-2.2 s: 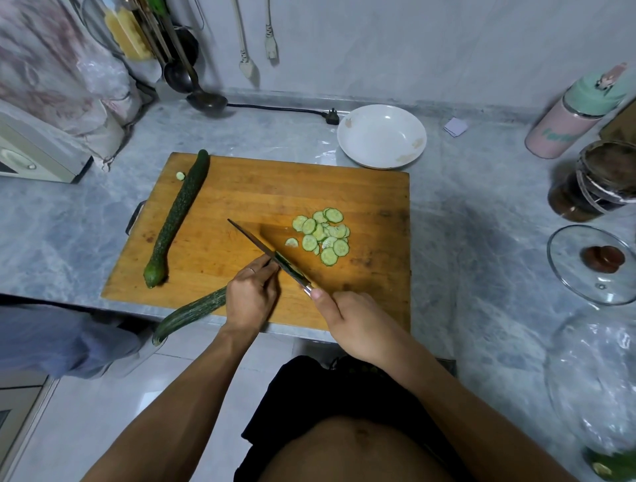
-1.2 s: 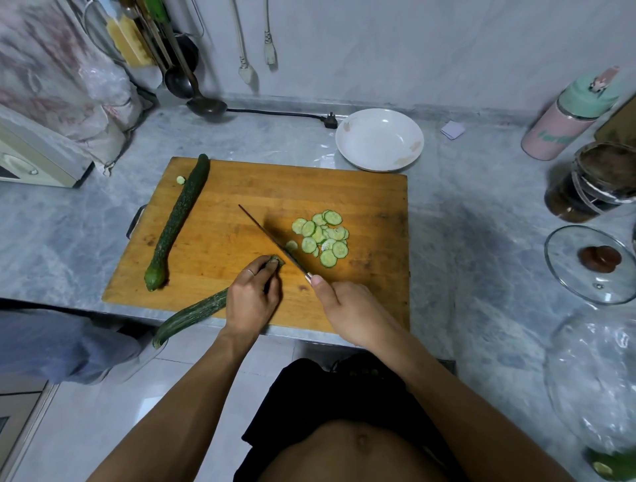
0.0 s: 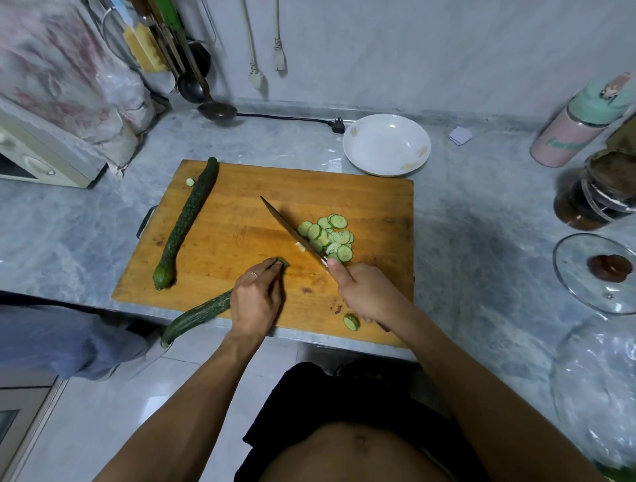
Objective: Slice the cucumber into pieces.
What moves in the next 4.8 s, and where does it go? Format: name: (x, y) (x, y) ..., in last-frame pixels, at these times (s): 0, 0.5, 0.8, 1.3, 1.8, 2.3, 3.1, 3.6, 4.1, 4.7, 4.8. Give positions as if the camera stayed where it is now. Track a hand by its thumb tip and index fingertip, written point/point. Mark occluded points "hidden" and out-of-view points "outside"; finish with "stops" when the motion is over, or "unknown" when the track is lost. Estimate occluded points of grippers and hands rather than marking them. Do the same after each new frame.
kitchen knife: (301, 238) (293, 252) (331, 247) (365, 254) (372, 254) (348, 266) (325, 241) (280, 262) (275, 264) stops
round cucumber slice: (351, 322) (351, 322) (351, 322) (368, 304) (343, 258) hidden hidden hidden hidden hidden hidden
left hand: (277, 278)/(279, 266) (276, 279)/(279, 266) (296, 283)/(302, 272) (366, 309)/(363, 300) (294, 230)/(301, 220) (333, 244)/(347, 230) (265, 246)/(279, 237) (280, 270)/(279, 271) stops
right hand: (328, 255)/(345, 299) (325, 270)/(342, 312) (365, 261)/(377, 301) (403, 270)/(410, 311) (404, 284)/(431, 307) (364, 296)/(389, 289) (356, 271)/(378, 303) (317, 287)/(340, 320) (309, 290)/(328, 324) stops

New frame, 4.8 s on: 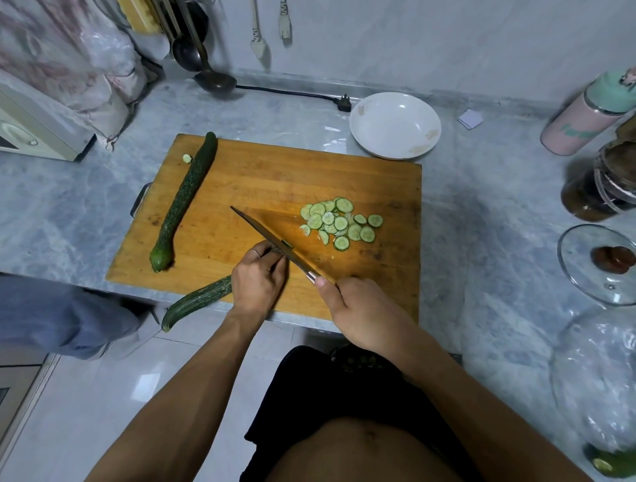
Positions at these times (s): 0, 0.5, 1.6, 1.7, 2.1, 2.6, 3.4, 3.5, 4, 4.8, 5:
right hand: (317, 274)/(336, 312) (314, 268)/(324, 301) (316, 268)/(327, 307) (316, 269)/(326, 306) (321, 280)/(338, 317) (320, 283)/(334, 320) (321, 279)/(336, 318) (321, 279)/(336, 320) (313, 269)/(326, 313) (322, 278)/(340, 316) (324, 281)/(342, 321)

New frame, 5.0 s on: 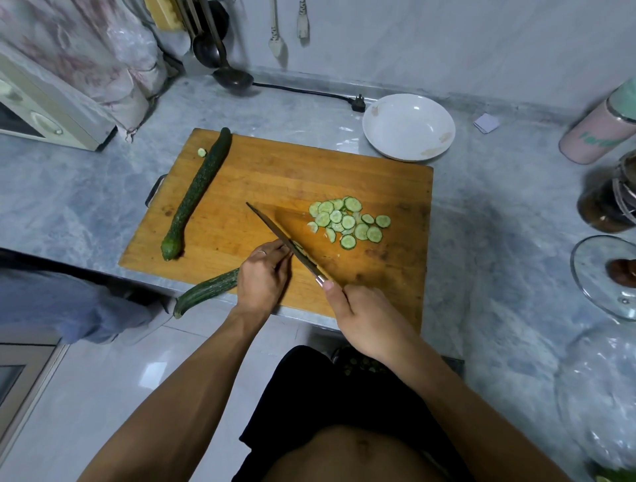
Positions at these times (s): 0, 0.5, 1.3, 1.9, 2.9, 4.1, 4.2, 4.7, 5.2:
kitchen knife: (293, 248) (293, 254) (289, 245) (299, 243) (296, 240) (296, 240) (299, 235) (308, 239) (306, 239)
curved, partly sliced cucumber: (225, 282) (226, 282) (222, 286) (233, 284) (234, 284) (231, 286) (229, 287) (242, 279) (245, 278)
left hand: (285, 258)/(289, 252) (280, 263)/(288, 257) (282, 259)/(286, 250) (291, 260)/(294, 254) (292, 257)/(297, 252) (289, 260)/(292, 252) (289, 262)/(292, 252) (298, 256)/(300, 249) (298, 255)/(304, 252)
right hand: (327, 277)/(342, 318) (327, 285)/(344, 326) (320, 270)/(332, 313) (337, 271)/(349, 315) (327, 270)/(335, 314) (327, 267)/(340, 310) (332, 262)/(347, 307) (346, 268)/(356, 307) (337, 268)/(355, 307)

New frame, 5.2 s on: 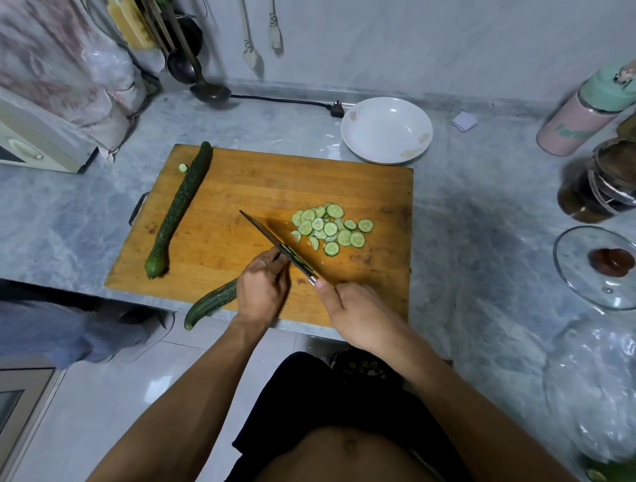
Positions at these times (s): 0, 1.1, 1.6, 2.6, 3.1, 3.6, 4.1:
kitchen knife: (284, 250) (289, 252) (283, 242) (324, 251) (325, 263) (331, 261) (318, 236)
curved, partly sliced cucumber: (227, 292) (226, 292) (226, 292) (254, 284) stops
left hand: (282, 265)/(288, 261) (284, 262)/(285, 260) (283, 264)/(285, 258) (310, 237)/(326, 237) (331, 257)/(336, 239) (334, 238)/(329, 235) (282, 216)/(287, 216)
right hand: (316, 277)/(336, 315) (325, 280)/(346, 317) (315, 264)/(336, 305) (339, 270)/(358, 263) (339, 283)/(363, 276) (346, 283)/(368, 276) (343, 275)/(365, 298)

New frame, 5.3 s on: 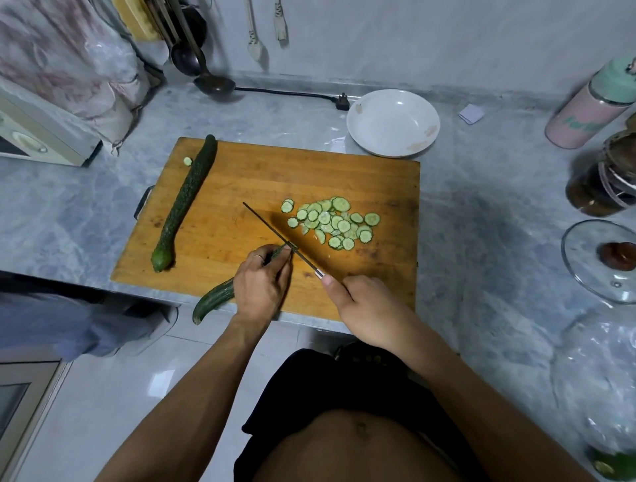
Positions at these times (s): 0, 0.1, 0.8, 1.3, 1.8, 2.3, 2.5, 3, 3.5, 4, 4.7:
kitchen knife: (291, 245) (291, 245) (290, 248) (288, 245) (286, 242) (291, 250) (290, 246) (286, 241) (286, 248) (279, 241) (281, 245)
right hand: (324, 272)/(341, 308) (325, 267)/(342, 305) (328, 275)/(342, 313) (321, 271)/(336, 308) (321, 269)/(334, 307) (325, 278)/(339, 318) (324, 271)/(338, 315) (317, 264)/(323, 306) (319, 275)/(330, 318) (309, 266)/(317, 308) (314, 272)/(328, 317)

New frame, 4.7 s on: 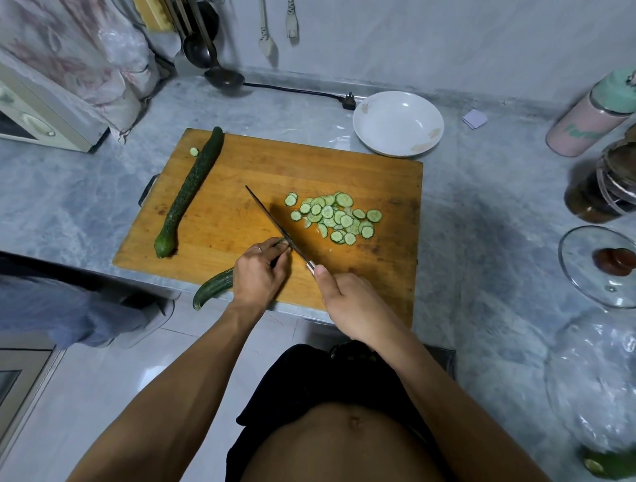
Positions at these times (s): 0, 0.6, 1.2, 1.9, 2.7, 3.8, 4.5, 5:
kitchen knife: (285, 233) (285, 234) (280, 229) (288, 243) (286, 237) (311, 217) (324, 255) (332, 259)
left hand: (284, 255)/(284, 249) (285, 252)/(283, 248) (284, 254)/(283, 249) (283, 253)/(283, 250) (280, 254)/(281, 249) (278, 249)/(280, 238) (314, 233)/(315, 225) (329, 238)/(317, 218)
right hand: (317, 261)/(329, 306) (319, 262)/(327, 308) (308, 254)/(317, 300) (322, 275)/(327, 317) (319, 265)/(327, 307) (341, 241)/(353, 278) (340, 279)/(365, 277) (349, 281)/(374, 278)

